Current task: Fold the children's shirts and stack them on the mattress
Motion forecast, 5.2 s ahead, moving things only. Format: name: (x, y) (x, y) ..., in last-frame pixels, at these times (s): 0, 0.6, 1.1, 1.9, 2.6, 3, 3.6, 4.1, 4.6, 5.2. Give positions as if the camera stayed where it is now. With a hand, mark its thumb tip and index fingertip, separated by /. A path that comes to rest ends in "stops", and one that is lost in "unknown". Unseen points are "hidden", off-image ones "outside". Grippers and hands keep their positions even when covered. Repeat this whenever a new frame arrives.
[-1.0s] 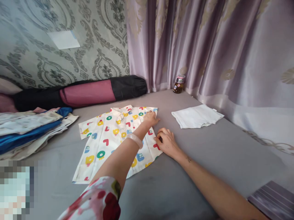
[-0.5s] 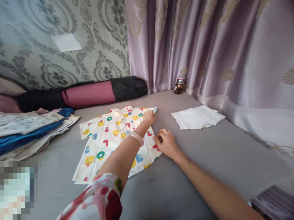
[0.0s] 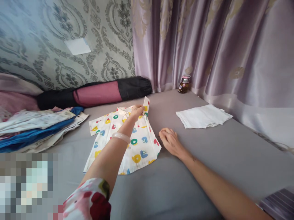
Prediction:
right hand: (160, 133)/(158, 137) (154, 144)/(149, 137) (153, 151)/(147, 144) (153, 153)/(147, 146) (151, 154)/(146, 145) (151, 156)/(145, 145) stops

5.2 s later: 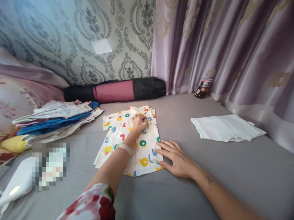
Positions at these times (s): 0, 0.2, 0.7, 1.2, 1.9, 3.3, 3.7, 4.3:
left hand: (145, 120)/(147, 120) (146, 117)/(146, 120) (136, 115)/(139, 113) (135, 114)/(138, 113) (126, 136)/(119, 131) (106, 137)/(106, 136) (107, 138)/(106, 140) (110, 141)/(107, 142)
right hand: (160, 163)/(154, 151) (160, 164)/(154, 152) (146, 118)/(145, 115) (141, 115)/(145, 110) (139, 115)/(142, 110) (103, 128)/(104, 126) (106, 126)/(106, 123) (124, 118)/(123, 118)

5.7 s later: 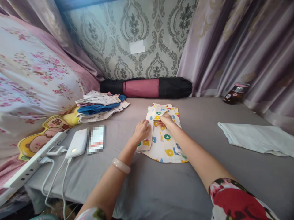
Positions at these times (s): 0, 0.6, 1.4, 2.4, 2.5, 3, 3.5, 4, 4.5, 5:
left hand: (149, 126)/(150, 123) (153, 126)/(151, 120) (151, 111)/(152, 108) (152, 114)/(153, 109) (153, 114)/(153, 109) (151, 108)/(151, 106) (152, 111)/(152, 108) (151, 123)/(147, 117) (152, 142)/(151, 131) (152, 144)/(152, 131)
right hand: (158, 120)/(158, 119) (160, 110)/(160, 112) (164, 112)/(163, 112) (160, 116)/(156, 115) (159, 116)/(156, 116) (157, 116)/(156, 119) (155, 116)/(153, 111) (154, 117)/(153, 112) (153, 116)/(152, 114) (147, 113)/(150, 108)

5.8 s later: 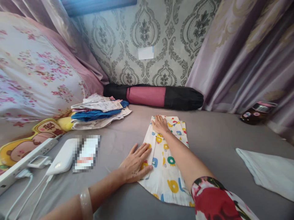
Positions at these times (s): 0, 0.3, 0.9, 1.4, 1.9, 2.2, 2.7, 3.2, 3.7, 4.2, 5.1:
right hand: (153, 121)/(156, 116) (155, 119)/(157, 116) (159, 120)/(161, 116) (169, 121)/(174, 118) (162, 124)/(166, 120) (161, 126)/(165, 122) (153, 124)/(155, 118) (151, 120)/(154, 119) (151, 122)/(153, 118) (150, 129)/(153, 122) (170, 145)/(173, 135)

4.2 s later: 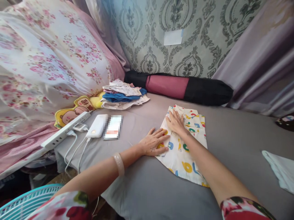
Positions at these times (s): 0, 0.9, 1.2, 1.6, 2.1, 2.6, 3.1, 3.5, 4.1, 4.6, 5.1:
white children's shirt with colorful letters: (182, 144) (182, 144) (182, 144) (182, 144) (186, 144) (186, 140) (185, 133) stops
left hand: (169, 150)/(171, 137) (167, 150)/(171, 138) (167, 149)/(169, 137) (163, 146)/(156, 133) (157, 159)/(164, 147) (160, 145)/(161, 144) (161, 135)/(157, 134) (160, 133)/(158, 129) (178, 149)/(179, 137) stops
right hand: (168, 117)/(170, 112) (187, 134)/(191, 126) (186, 141)/(189, 132) (213, 161)/(210, 162) (214, 187)/(203, 166) (210, 171)/(201, 167) (210, 159)/(208, 161) (211, 158)/(208, 154) (178, 153)/(180, 138) (176, 154)/(179, 140) (180, 153)/(181, 141)

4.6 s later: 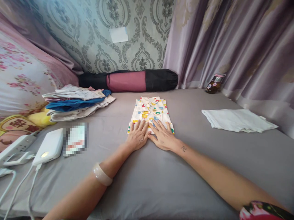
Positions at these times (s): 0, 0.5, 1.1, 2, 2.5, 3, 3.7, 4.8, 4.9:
white children's shirt with colorful letters: (151, 116) (151, 116) (151, 116) (150, 115) (151, 114) (153, 133) (154, 125) (153, 121) (153, 121)
left hand: (150, 132)/(149, 123) (150, 132)/(150, 123) (145, 128)/(143, 120) (150, 132)/(150, 132) (135, 129)/(142, 124) (127, 153)/(139, 149) (133, 121)/(135, 122) (135, 115)/(135, 116) (135, 115)/(135, 116)
right hand: (148, 136)/(149, 123) (151, 133)/(151, 124) (155, 130)/(157, 119) (156, 133)/(152, 124) (170, 128)/(159, 122) (183, 153)/(166, 145) (171, 121)/(171, 123) (169, 115)/(170, 114) (169, 115)/(170, 114)

